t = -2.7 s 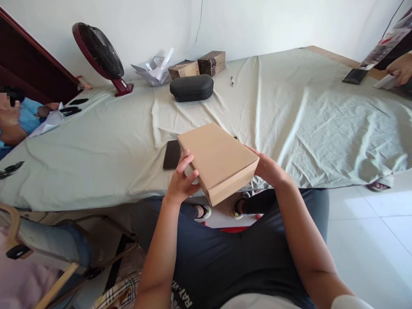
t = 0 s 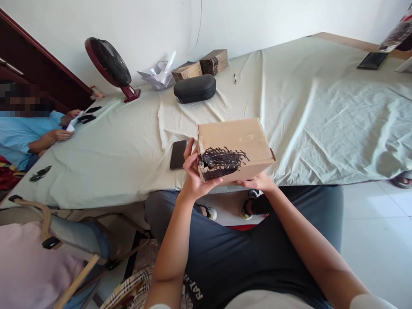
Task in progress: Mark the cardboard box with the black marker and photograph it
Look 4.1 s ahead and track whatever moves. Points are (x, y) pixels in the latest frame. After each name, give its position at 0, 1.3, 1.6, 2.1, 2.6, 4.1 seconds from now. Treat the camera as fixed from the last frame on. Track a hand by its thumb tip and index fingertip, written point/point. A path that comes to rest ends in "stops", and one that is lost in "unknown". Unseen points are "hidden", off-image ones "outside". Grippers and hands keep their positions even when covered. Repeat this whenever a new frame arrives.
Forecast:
cardboard box with black scribbles: (234, 152) (222, 154) (197, 161) (198, 158) hidden (194, 161)
black marker: hidden hidden (229, 138) (239, 141) (242, 139) (192, 125)
left hand: (225, 181)/(203, 152) (212, 176)/(196, 149) (179, 165)/(158, 133) (176, 157)/(161, 134) unknown

